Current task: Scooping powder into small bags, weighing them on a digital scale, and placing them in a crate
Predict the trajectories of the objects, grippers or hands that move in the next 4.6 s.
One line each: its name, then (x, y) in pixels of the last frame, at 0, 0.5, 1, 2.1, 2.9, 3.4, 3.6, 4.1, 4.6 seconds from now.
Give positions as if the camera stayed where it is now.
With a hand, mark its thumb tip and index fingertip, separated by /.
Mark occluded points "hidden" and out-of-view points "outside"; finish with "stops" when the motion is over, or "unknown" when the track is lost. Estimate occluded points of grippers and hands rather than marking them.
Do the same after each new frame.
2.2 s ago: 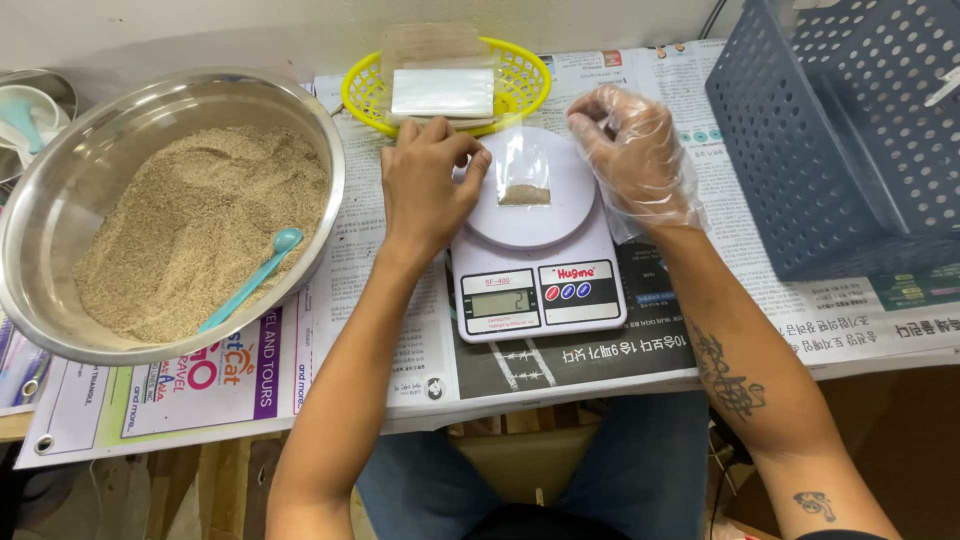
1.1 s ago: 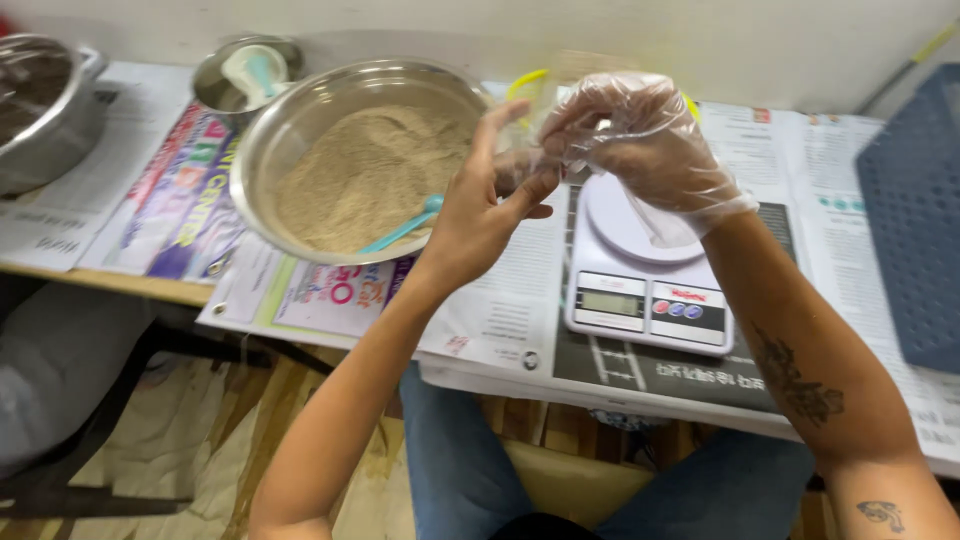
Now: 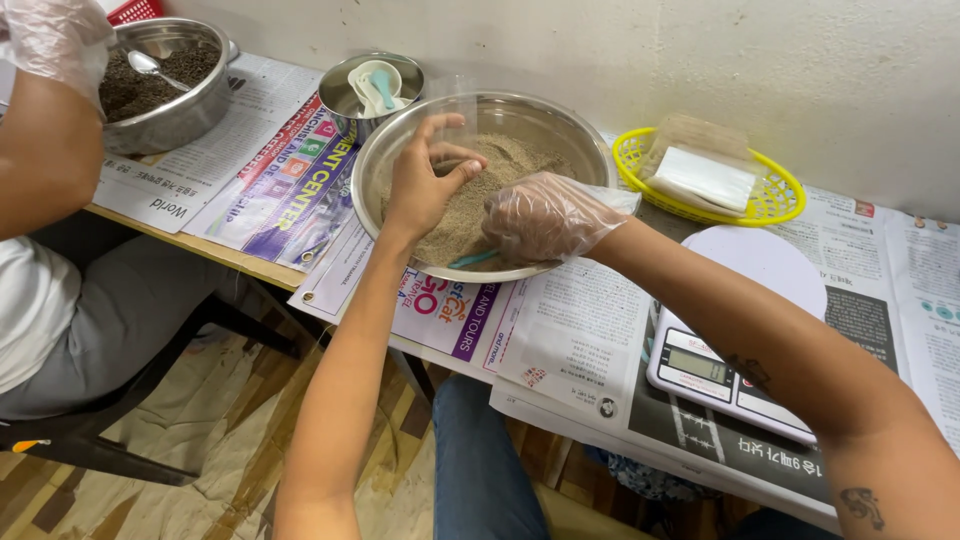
small clear plastic bag of powder: (450, 127) (452, 139) (471, 151) (487, 151) (488, 161) (486, 175) (489, 173) (486, 174) (456, 128)
teal plastic measuring spoon: (483, 253) (522, 152) (553, 133) (562, 153) (595, 120) (563, 119) (553, 122) (550, 127) (582, 114)
left hand: (479, 165)/(461, 115) (475, 169)/(458, 126) (482, 167)/(478, 164) (494, 168)/(482, 169) (498, 196)/(489, 182) (508, 205)/(499, 184) (510, 204)/(500, 185) (510, 205)/(501, 185) (482, 171)/(475, 147)
right hand: (506, 245)/(504, 234) (514, 168)/(524, 153) (544, 137)/(539, 128) (581, 129)/(581, 120) (619, 88)/(630, 81) (587, 88)/(600, 78) (572, 91)/(589, 79) (564, 106)/(575, 87) (607, 86)/(619, 82)

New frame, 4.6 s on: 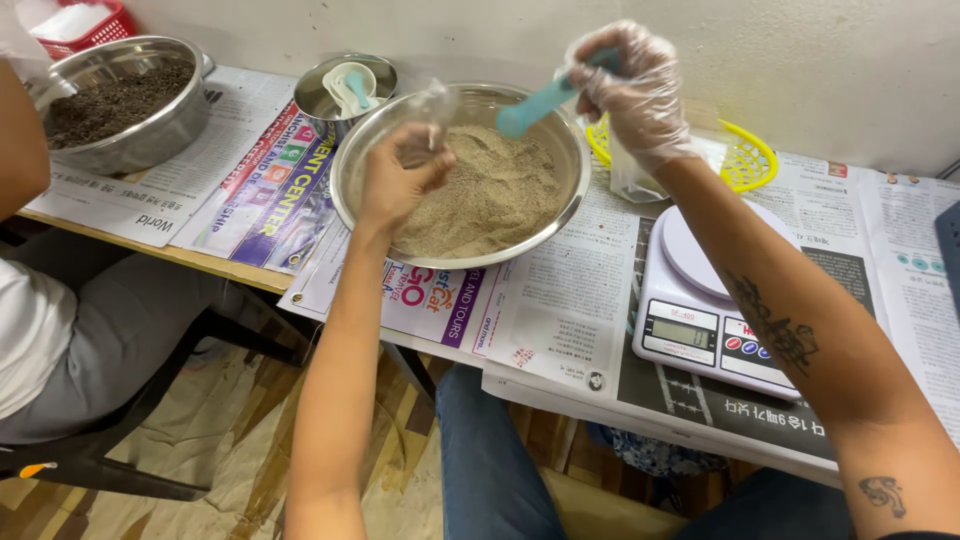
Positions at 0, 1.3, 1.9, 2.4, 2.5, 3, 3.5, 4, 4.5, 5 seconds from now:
small clear plastic bag of powder: (426, 123) (732, 162) (765, 223) (756, 229) (757, 229) (764, 228) (764, 224) (754, 247) (742, 247) (742, 247)
teal plastic measuring spoon: (547, 99) (518, 219) stops
left hand: (455, 164)/(446, 140) (748, 175)/(728, 131) (734, 234)/(741, 220) (730, 236)/(747, 207) (737, 235)/(753, 206) (740, 229)/(744, 201) (746, 225)/(747, 212) (719, 201)/(718, 191) (711, 191)/(707, 184) (713, 185)/(708, 183)
right hand: (567, 68)/(578, 64) (726, 181)/(727, 176) (783, 231)/(780, 218) (755, 244)/(758, 236) (746, 247)/(755, 239) (760, 243)/(775, 229) (775, 227)/(784, 220) (773, 240)/(790, 219) (788, 218)/(795, 225) (809, 200)/(816, 219)

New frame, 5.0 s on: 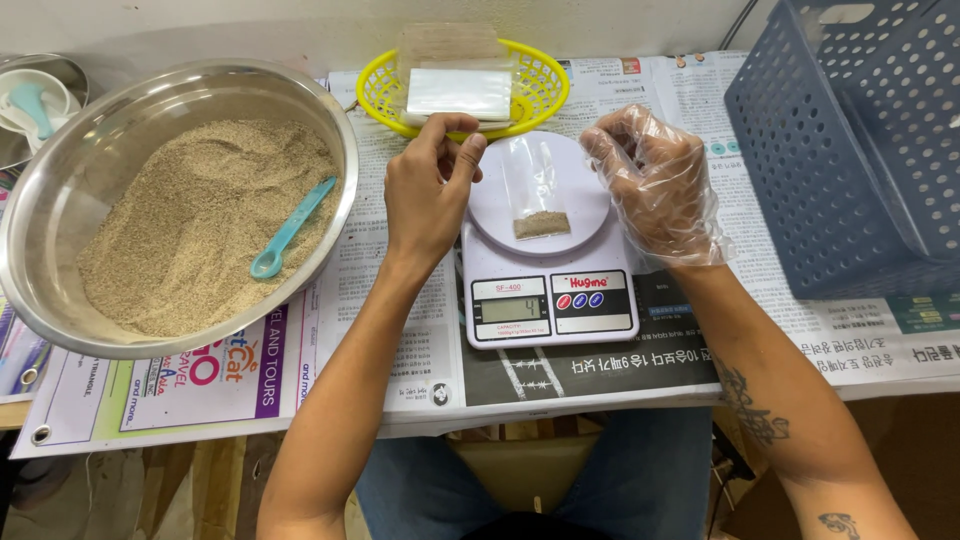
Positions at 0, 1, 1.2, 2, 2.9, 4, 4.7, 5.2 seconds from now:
small clear plastic bag of powder: (535, 193) (532, 190) (463, 182) (40, 149) (71, 149) (127, 166) (170, 185) (176, 202)
teal plastic measuring spoon: (293, 228) (293, 228) (293, 228) (278, 240) (332, 126) (206, 7) (199, 132) (210, 176)
left hand: (480, 134)/(478, 130) (534, 188)/(520, 179) (493, 213)/(494, 177) (110, 191)/(58, 159) (136, 192)/(94, 160) (171, 210)/(128, 199) (205, 229)/(184, 207) (197, 238)/(187, 207)
right hand: (580, 124)/(595, 144) (555, 167)/(547, 150) (487, 164)/(485, 147) (308, 213)/(282, 221) (339, 92)/(335, 103) (225, 21)/(237, 14) (191, 102)/(187, 122) (189, 146)/(196, 155)

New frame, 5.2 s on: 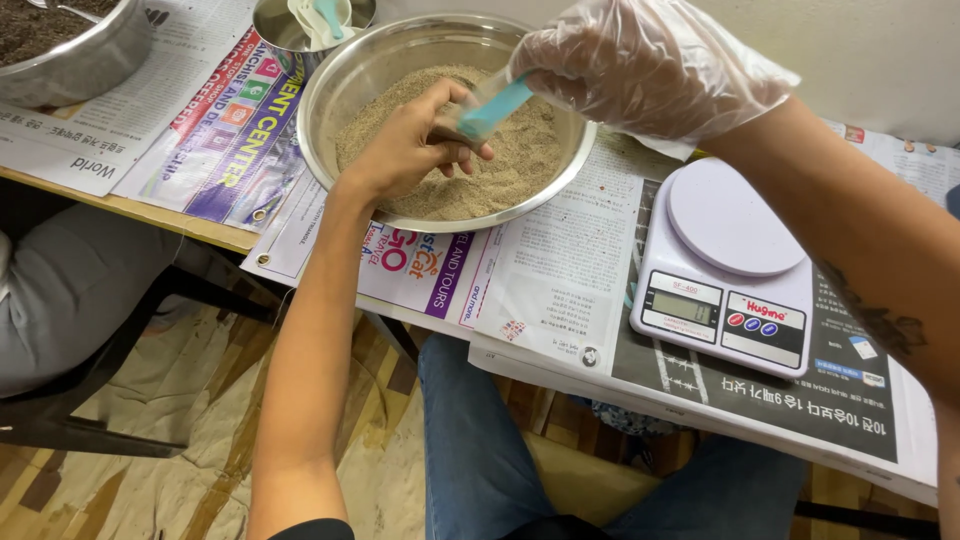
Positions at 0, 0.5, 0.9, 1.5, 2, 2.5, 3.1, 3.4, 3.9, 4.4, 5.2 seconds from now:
small clear plastic bag of powder: (474, 114) (478, 110) (469, 95) (422, 59) (540, 59) (820, 132) (797, 186) (790, 196) (797, 204) (784, 217) (782, 214)
teal plastic measuring spoon: (501, 104) (503, 106) (545, 66) (528, 141) (532, 186) stops
left hand: (465, 150)/(474, 122) (465, 146)/(478, 125) (455, 132)/(470, 114) (442, 108)/(446, 82) (561, 90)/(541, 31) (789, 155)/(789, 108) (765, 186)/(768, 177) (763, 197)/(759, 187) (769, 226)/(774, 194) (756, 204)/(736, 210) (741, 131)/(713, 174)
right hand: (533, 70)/(527, 80) (532, 73)/(517, 86) (594, 52)/(602, 66) (703, 224)/(558, 102) (598, 88)/(587, 71) (823, 135)/(831, 129) (807, 201)/(809, 192) (797, 213)/(794, 206) (801, 204)/(799, 203) (793, 221)/(795, 225) (896, 165)/(886, 204)

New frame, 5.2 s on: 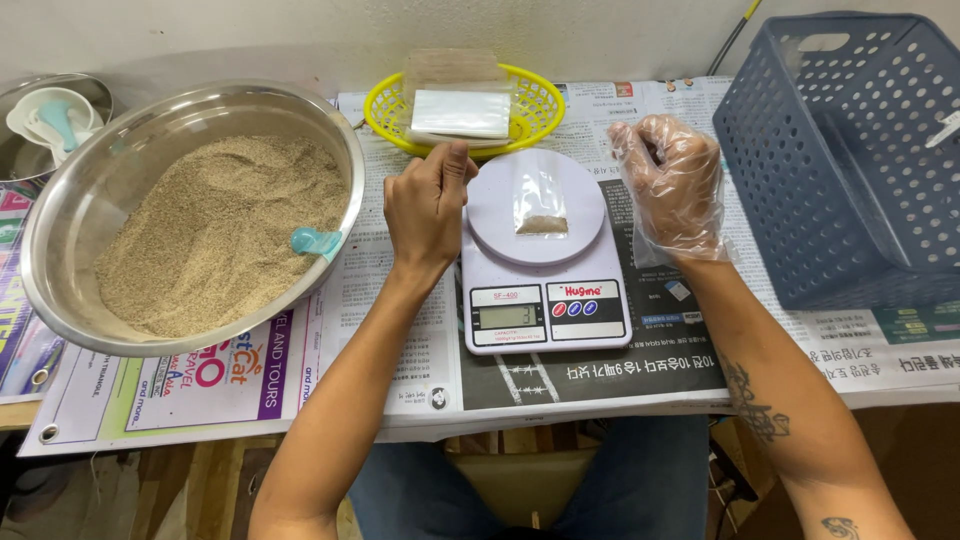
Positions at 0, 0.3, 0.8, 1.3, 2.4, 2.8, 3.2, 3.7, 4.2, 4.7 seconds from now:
small clear plastic bag of powder: (538, 199) (538, 199) (538, 199) (538, 199) (595, 196) (868, 78) (846, 102) (797, 125) (754, 130) (778, 119)
left hand: (461, 140)/(471, 181) (461, 144)/(464, 171) (472, 148)/(463, 151) (491, 173)/(493, 156) (558, 178)/(550, 135) (774, 79)/(761, 85) (918, 25)/outside (778, 58)/(786, 64) (763, 89)/(781, 66) (795, 76)/(817, 20)
right hand: (618, 124)/(626, 160) (617, 128)/(620, 163) (617, 128)/(615, 158) (602, 141)/(588, 157) (581, 198)/(581, 185) (869, 75)/(859, 80) (878, 92)/(878, 85) (799, 147)/(811, 124) (741, 161)/(754, 139) (810, 150)/(805, 115)

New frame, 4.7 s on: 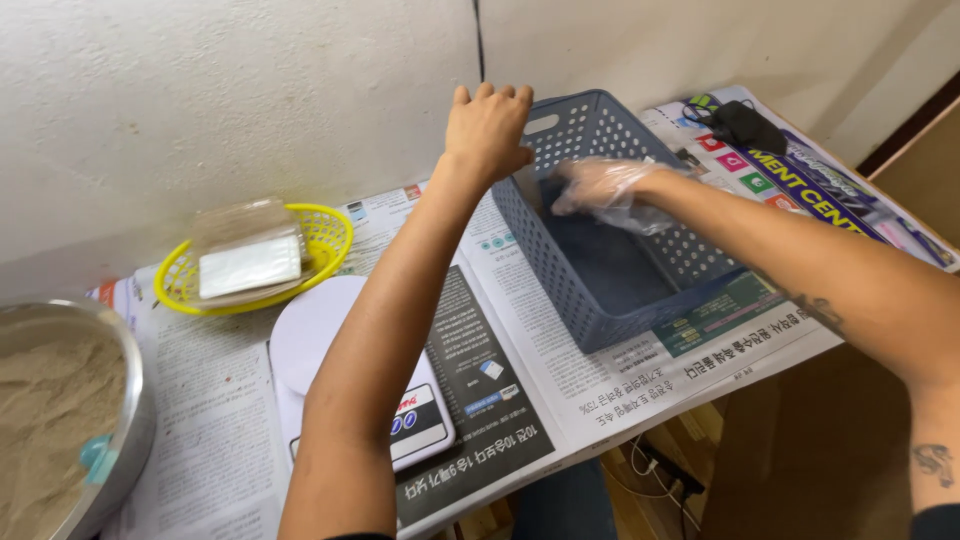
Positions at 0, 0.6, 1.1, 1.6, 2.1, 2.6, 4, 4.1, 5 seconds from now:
teal plastic measuring spoon: (98, 457) (98, 457) (98, 457) (29, 406) outside (63, 403) (52, 425) outside outside
left hand: (526, 151)/(521, 107) (282, 197)/(281, 191) outside outside outside outside outside outside outside
right hand: (556, 209)/(551, 176) (396, 267)/(391, 222) (27, 518)/outside outside outside (6, 433)/(30, 406) outside outside outside

